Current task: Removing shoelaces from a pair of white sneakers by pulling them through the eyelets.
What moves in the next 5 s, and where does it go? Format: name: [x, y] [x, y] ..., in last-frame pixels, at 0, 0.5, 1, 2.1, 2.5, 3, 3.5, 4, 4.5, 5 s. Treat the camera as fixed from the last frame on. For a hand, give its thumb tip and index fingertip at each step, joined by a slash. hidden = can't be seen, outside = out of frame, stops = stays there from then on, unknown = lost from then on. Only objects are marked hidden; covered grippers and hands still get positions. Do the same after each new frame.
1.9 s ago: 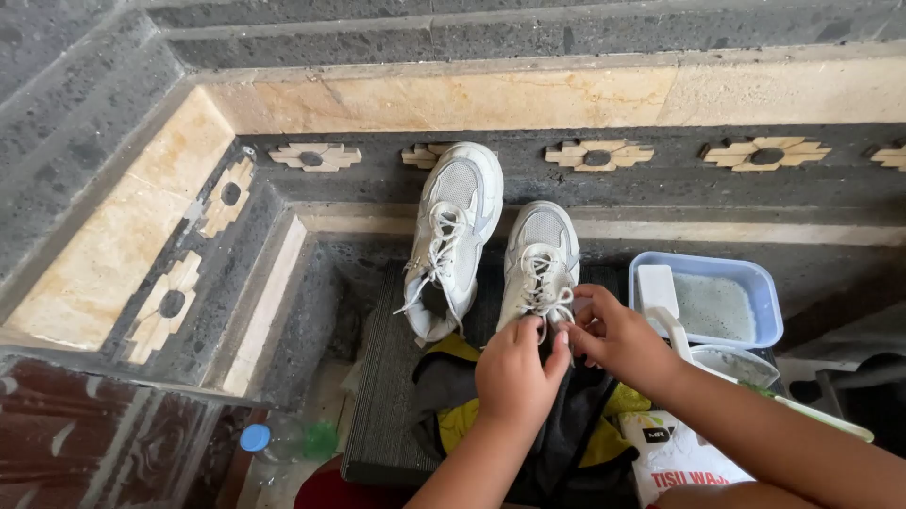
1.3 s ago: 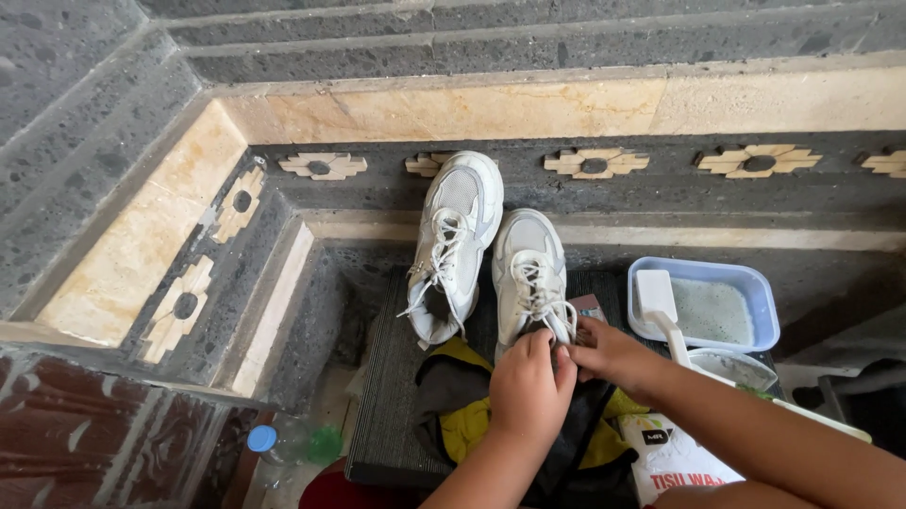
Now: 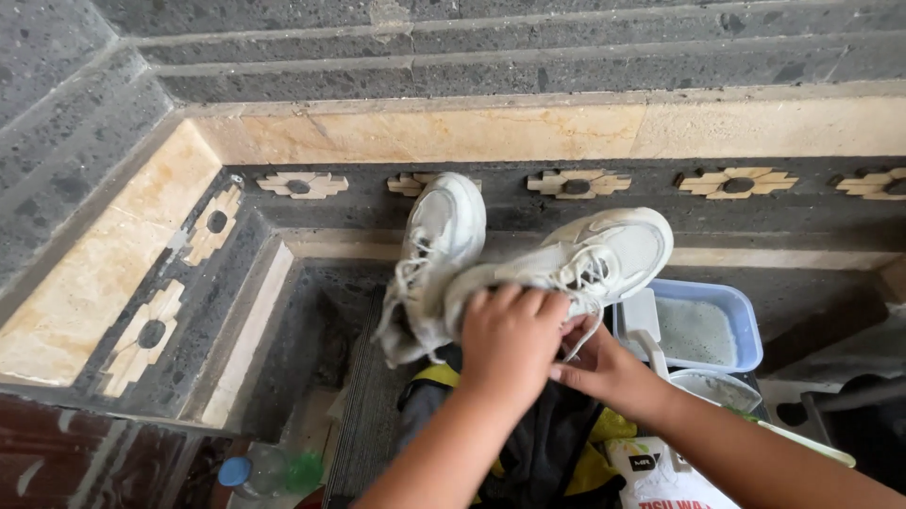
white sneaker: [563, 276] [585, 296] [547, 272] [530, 298] stops
white shoelace: [582, 283] [601, 302] [554, 276] [531, 309] [532, 312] [525, 312] [530, 303] [529, 309] [535, 322] [532, 326]
left hand: [568, 315]/[558, 302] [546, 276]/[557, 300] [527, 248]/[519, 282] [511, 306]/[509, 310] [510, 314]/[513, 308] [512, 327]/[503, 314] [526, 323]/[530, 317] [498, 321]/[509, 301] [510, 332]/[514, 327] [533, 341]/[524, 347]
right hand: [554, 370]/[561, 339] [577, 407]/[548, 361] [622, 334]/[601, 307] [532, 347]/[550, 323] [543, 345]/[556, 326] [574, 314]/[561, 321] [542, 323]/[537, 329] [574, 303]/[565, 311] [587, 302]/[590, 320] [547, 339]/[541, 340]

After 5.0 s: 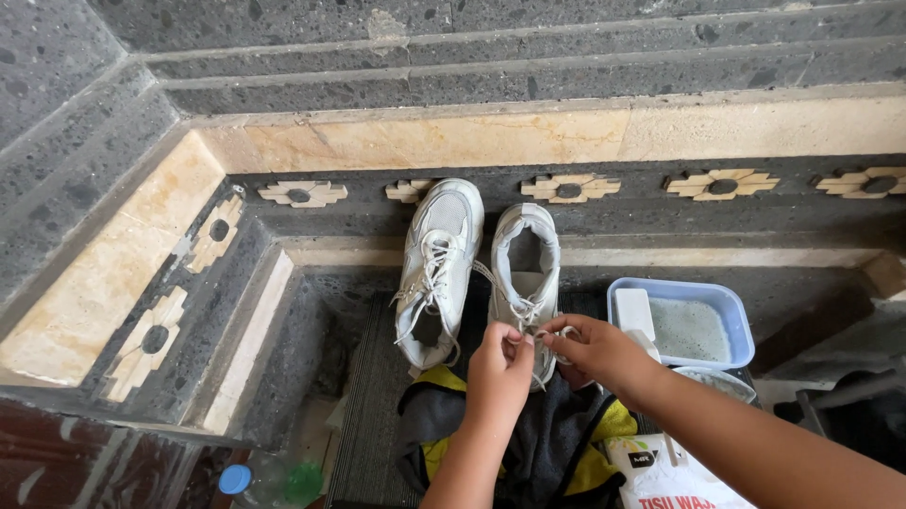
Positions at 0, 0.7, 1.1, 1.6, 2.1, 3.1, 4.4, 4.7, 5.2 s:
left hand: [530, 340]/[521, 346] [511, 316]/[503, 318] [518, 314]/[516, 316] [504, 315]/[507, 313] [511, 335]/[518, 324] [508, 331]/[520, 326] [502, 354]/[488, 342] [504, 329]/[500, 319] [518, 324]/[514, 318]
right hand: [543, 337]/[537, 338] [550, 317]/[547, 314] [549, 306]/[543, 311] [562, 306]/[552, 307] [574, 300]/[568, 295] [541, 375]/[544, 365] [574, 323]/[572, 326] [561, 321]/[581, 285] [534, 306]/[529, 302]

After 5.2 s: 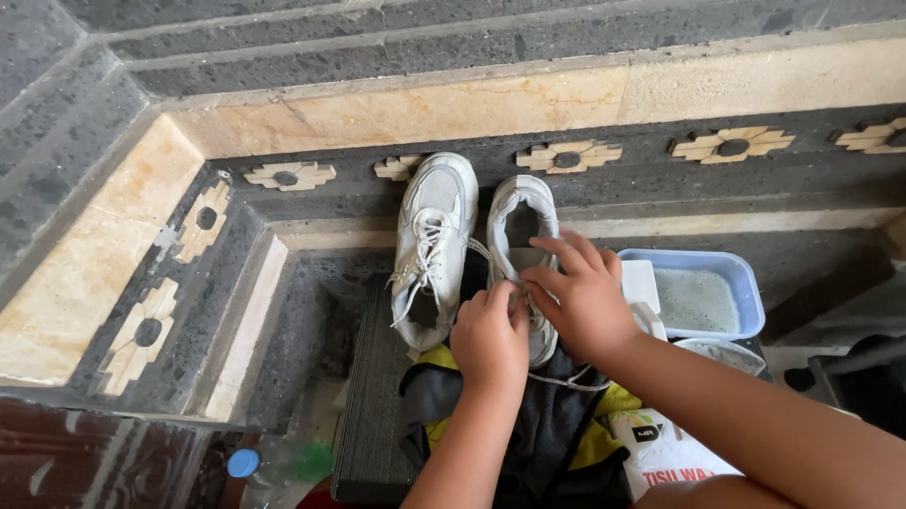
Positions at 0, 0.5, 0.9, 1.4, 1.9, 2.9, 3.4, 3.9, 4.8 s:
left hand: [518, 301]/[513, 296] [510, 300]/[516, 294] [527, 299]/[523, 300] [568, 333]/[564, 342] [519, 312]/[529, 314] [544, 355]/[552, 353] [539, 309]/[536, 312] [550, 329]/[550, 320] [522, 289]/[522, 286]
right hand: [533, 282]/[528, 278] [537, 310]/[548, 308] [541, 326]/[535, 318] [554, 303]/[542, 294] [546, 326]/[546, 326] [544, 322]/[549, 321] [556, 339]/[557, 337] [573, 325]/[561, 325] [557, 299]/[544, 268]

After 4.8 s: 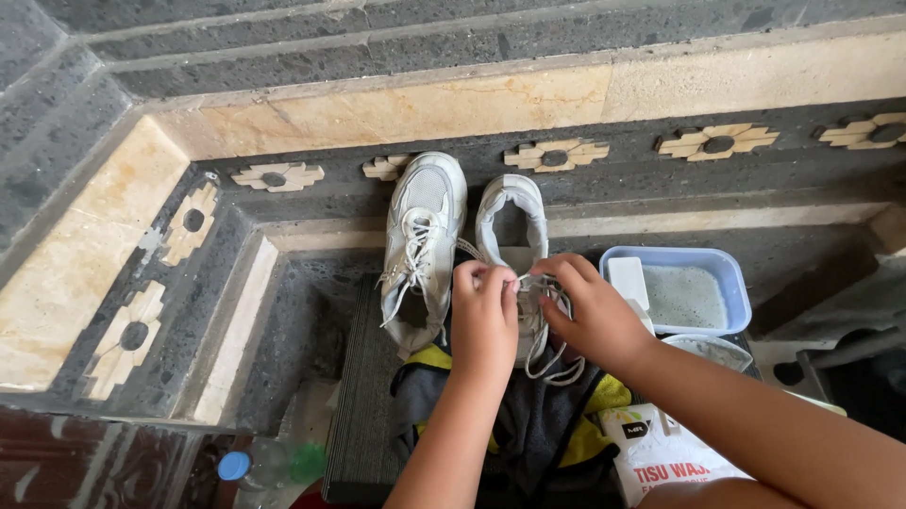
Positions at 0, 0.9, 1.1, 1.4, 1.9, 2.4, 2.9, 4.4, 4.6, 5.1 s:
white shoelace: [532, 297] [526, 305] [523, 303] [518, 308] [526, 304] [526, 310] [520, 314] [516, 318] stops
left hand: [510, 287]/[510, 284] [509, 301]/[509, 302] [507, 309]/[509, 315] [500, 327]/[508, 332] [520, 312]/[515, 313] [536, 336]/[530, 338] [507, 334]/[516, 332] [520, 371]/[508, 389] [533, 371]/[517, 392] [529, 365]/[519, 381]
right hand: [544, 297]/[532, 266] [537, 303]/[526, 275] [536, 306]/[528, 279] [529, 304]/[538, 307] [525, 374]/[532, 374] [542, 309]/[536, 306] [526, 352]/[544, 359] [534, 303]/[532, 296] [530, 304]/[526, 287] [523, 308]/[522, 298]

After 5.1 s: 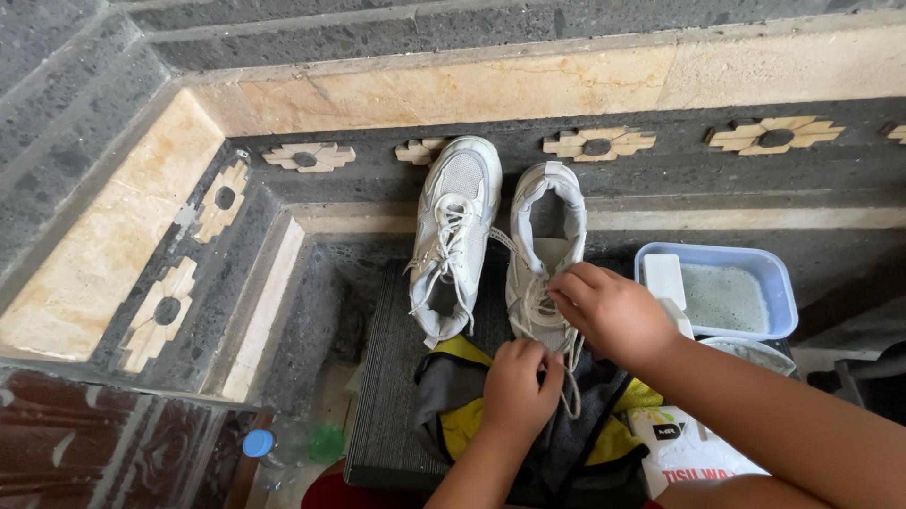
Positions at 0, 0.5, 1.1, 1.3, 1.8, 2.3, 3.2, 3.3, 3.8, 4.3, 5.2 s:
left hand: [559, 356]/[547, 372] [553, 359]/[550, 334] [553, 360]/[539, 325] [553, 360]/[537, 325] [554, 360]/[538, 323] [554, 358]/[538, 319] [552, 360]/[535, 326] [552, 359]/[535, 324] [554, 361]/[532, 317] [554, 360]/[538, 324] [536, 348]/[535, 328]
right hand: [556, 298]/[555, 288] [559, 311]/[559, 300] [568, 304]/[564, 297] [572, 312]/[570, 306] [559, 299]/[565, 286] [584, 289]/[580, 290] [571, 298]/[572, 298] [570, 304]/[571, 303] [562, 335]/[574, 330] [569, 305]/[575, 290] [562, 328]/[564, 325]

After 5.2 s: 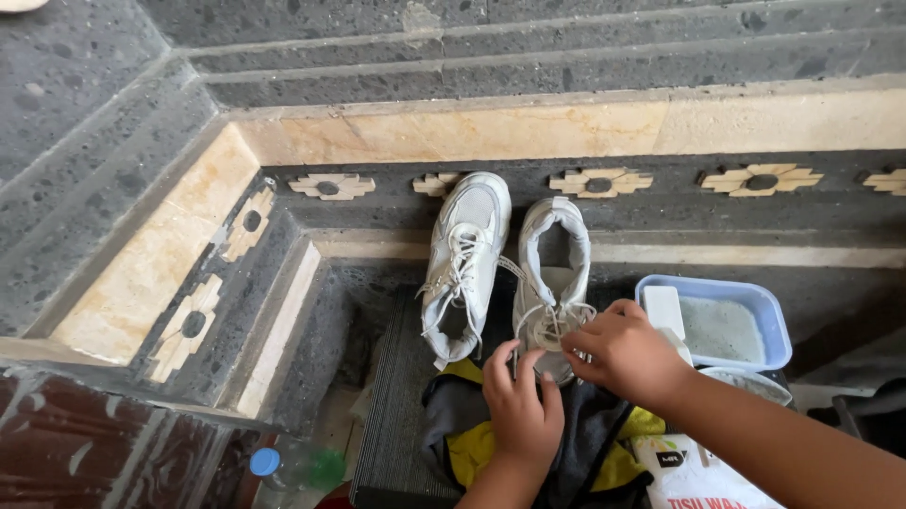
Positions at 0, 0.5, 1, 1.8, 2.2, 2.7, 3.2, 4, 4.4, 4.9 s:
white shoelace: [555, 324] [556, 320] [554, 321] [562, 323] [577, 328] [572, 341] [554, 326] [546, 338] [563, 331] [577, 326]
left hand: [543, 371]/[542, 353] [562, 337]/[559, 350] [583, 358]/[577, 376] [567, 364]/[575, 351] [550, 322]/[552, 301] [556, 317]/[555, 311] [519, 313]/[534, 335] [517, 334]/[539, 337] [512, 321]/[537, 321] [556, 330]/[556, 331]
right hand: [567, 353]/[569, 351] [574, 387]/[573, 385] [576, 343]/[569, 329] [588, 343]/[609, 356] [582, 370]/[588, 373] [578, 335]/[578, 325] [573, 329]/[571, 305] [567, 342]/[566, 340] [566, 380]/[563, 379] [567, 415]/[561, 416]

